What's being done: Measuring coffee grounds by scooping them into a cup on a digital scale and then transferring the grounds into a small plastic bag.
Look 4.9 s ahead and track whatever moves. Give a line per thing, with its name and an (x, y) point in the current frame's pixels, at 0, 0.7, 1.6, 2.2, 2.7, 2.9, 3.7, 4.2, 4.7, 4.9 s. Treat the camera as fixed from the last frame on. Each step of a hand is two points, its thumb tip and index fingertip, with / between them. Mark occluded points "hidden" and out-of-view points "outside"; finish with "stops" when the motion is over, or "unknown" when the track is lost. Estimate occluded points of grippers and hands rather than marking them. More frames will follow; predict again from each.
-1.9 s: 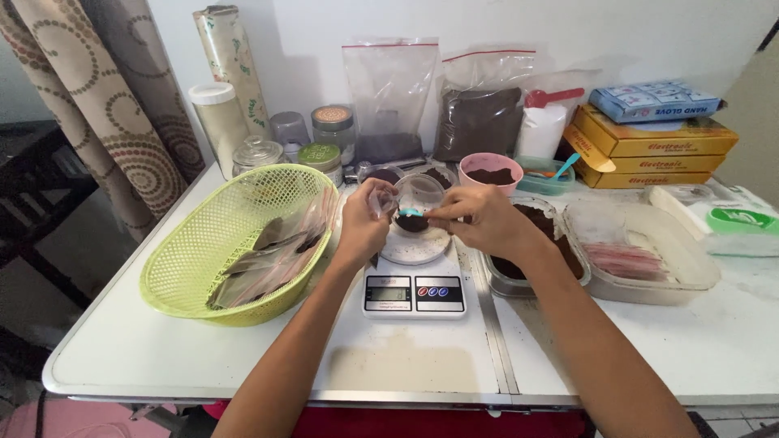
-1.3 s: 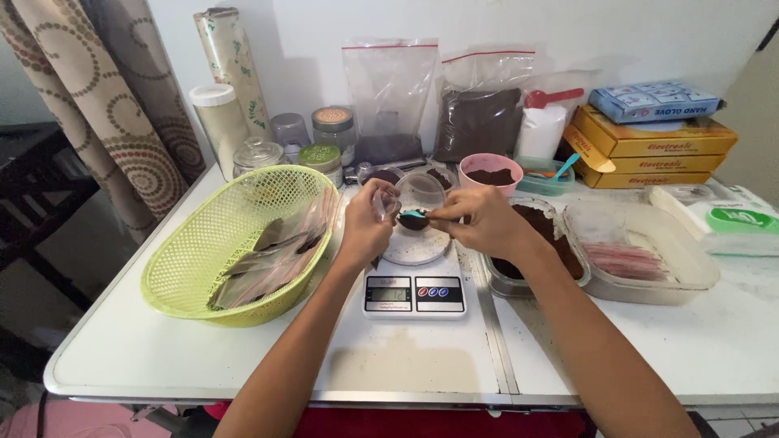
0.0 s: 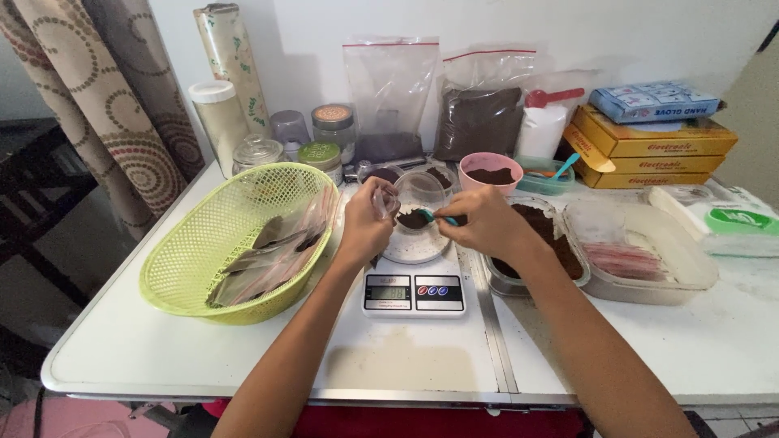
teal plastic spoon: (438, 218) (434, 218) (431, 216) (432, 214) (434, 218) (432, 220) (444, 188) (426, 200) (420, 200) (447, 183)
left hand: (391, 210)/(397, 195) (392, 210)/(398, 194) (393, 212)/(396, 195) (394, 212)/(396, 195) (397, 208)/(390, 194) (399, 208)/(390, 197) (399, 211)/(397, 200) (410, 214)/(403, 199) (406, 216)/(403, 201) (403, 215)/(400, 202)
right hand: (433, 220)/(434, 220) (427, 222)/(427, 222) (431, 227)/(429, 222) (437, 222)/(433, 218) (443, 225)/(433, 224) (448, 218)/(439, 213) (465, 184)/(457, 182) (438, 192)/(432, 192) (424, 197)/(418, 198) (462, 166)/(452, 175)

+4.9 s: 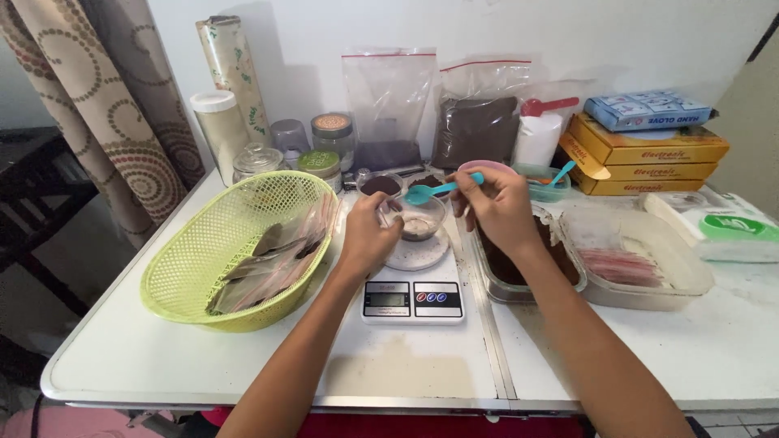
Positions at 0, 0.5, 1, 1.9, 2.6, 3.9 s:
teal plastic spoon: (443, 189) (431, 221) (424, 220) (430, 203) stops
clear plastic cup: (420, 219) (422, 218) (418, 210) (414, 200) (412, 189) (411, 189)
left hand: (400, 220)/(397, 207) (397, 221)/(400, 206) (394, 217)/(397, 201) (380, 218)/(390, 198) (387, 205)/(384, 194) (384, 203)/(387, 194)
right hand: (457, 172)/(448, 181) (438, 223)/(434, 216) (431, 223)/(427, 217) (435, 205)/(428, 198) (440, 212)/(433, 201) (434, 207)/(430, 199)

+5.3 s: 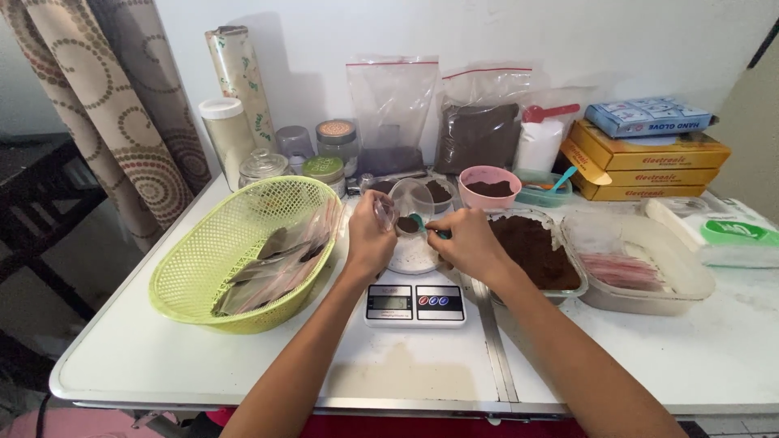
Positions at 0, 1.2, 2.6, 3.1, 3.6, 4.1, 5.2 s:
teal plastic spoon: (425, 227) (442, 217) (417, 217) (453, 199) (430, 229) (427, 207) (424, 217)
clear plastic cup: (411, 206) (423, 229) (424, 231) (424, 231) (423, 226) (420, 215) (412, 195)
left hand: (397, 224)/(390, 206) (400, 221)/(399, 209) (416, 225)/(413, 211) (402, 227)/(397, 214) (400, 216)/(398, 206) (401, 211)/(396, 202) (392, 201)/(383, 200)
right hand: (425, 230)/(422, 230) (468, 209)/(462, 212) (421, 218)/(417, 212) (464, 181)/(460, 184) (441, 226)/(433, 221) (435, 215)/(428, 212) (435, 222)/(424, 214)

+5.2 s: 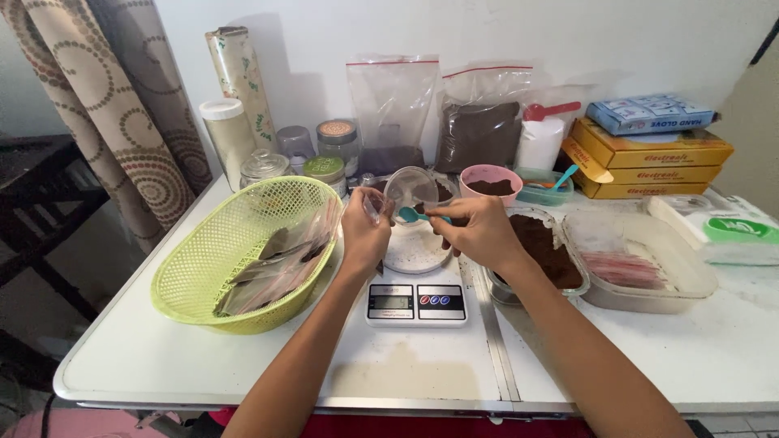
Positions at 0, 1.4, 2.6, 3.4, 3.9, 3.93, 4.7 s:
teal plastic spoon: (424, 217) (431, 211) (411, 220) (440, 215) (446, 202) (444, 202) (423, 216)
clear plastic cup: (411, 195) (407, 198) (407, 200) (420, 223) stops
small clear zip bag: (376, 212) (375, 211) (372, 209) (381, 216) (389, 217) (389, 216) (401, 222)
left hand: (392, 201)/(383, 199) (392, 206)/(383, 198) (384, 201)/(378, 192) (398, 219)/(394, 205) (406, 219)/(403, 200) (406, 219)/(404, 200) (415, 226)/(413, 205)
right hand: (435, 221)/(424, 213) (427, 219)/(425, 216) (424, 225)/(421, 217) (464, 211)/(459, 208) (469, 199)/(465, 193) (469, 199)/(464, 193) (448, 210)/(442, 207)

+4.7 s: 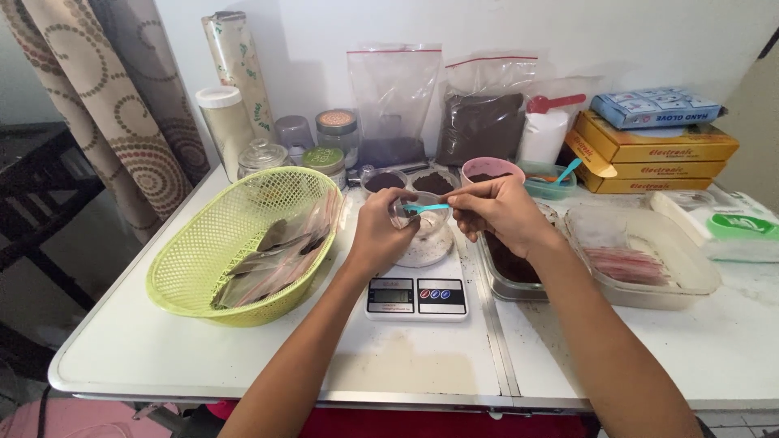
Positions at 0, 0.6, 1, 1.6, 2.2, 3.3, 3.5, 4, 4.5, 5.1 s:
teal plastic spoon: (427, 208) (411, 209) (557, 198) (581, 262) (588, 263) stops
clear plastic cup: (426, 219) (426, 219) (421, 217) (448, 192) (542, 201) (552, 204) (572, 169) (527, 166) (507, 172) (491, 159)
small clear zip bag: (403, 214) (401, 216) (387, 215) (405, 213) (486, 200) (489, 198) (495, 198) (506, 202) (503, 199) (479, 202)
left hand: (417, 219)/(416, 197) (416, 218)/(415, 199) (400, 215)/(398, 200) (427, 202)/(419, 187) (517, 181)/(518, 170) (523, 193)/(507, 168) (521, 198)/(502, 169) (537, 210)/(505, 172) (543, 207)/(494, 162) (522, 208)/(474, 155)
right hand: (451, 203)/(445, 199) (434, 207)/(428, 204) (565, 187)/(568, 186) (590, 246)/(605, 245) (529, 251)/(574, 129) (555, 251)/(538, 183) (569, 213)/(563, 146) (546, 201)/(514, 143) (554, 206)/(492, 146) (506, 192)/(472, 120)

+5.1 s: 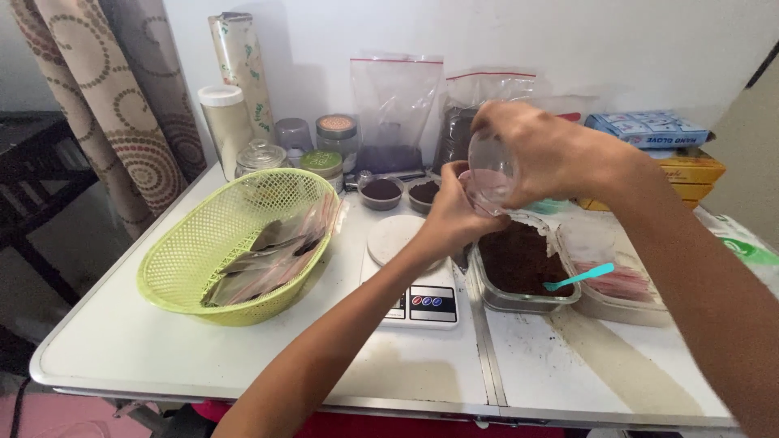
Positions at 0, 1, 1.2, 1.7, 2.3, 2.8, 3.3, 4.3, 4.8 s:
clear plastic cup: (492, 170) (411, 229) stops
small clear zip bag: (477, 212) (403, 183) (417, 190) (430, 196) (437, 188) (432, 198) (414, 217) hidden hidden
left hand: (519, 219)/(474, 165) (417, 161)/(397, 122) (433, 172)/(410, 133) (442, 179)/(418, 156) (430, 160)/(416, 154) (439, 167)/(429, 160) (414, 189)/(414, 181) (241, 250)/(240, 240) (400, 223)/(396, 227)
right hand: (505, 203)/(474, 131) (415, 241)/(429, 176) (435, 178)/(437, 160) (447, 170)/(449, 165) (456, 157)/(462, 153) (445, 168)/(448, 165) (423, 190)/(427, 190) (421, 206)/(426, 211) (519, 238)/(513, 228)

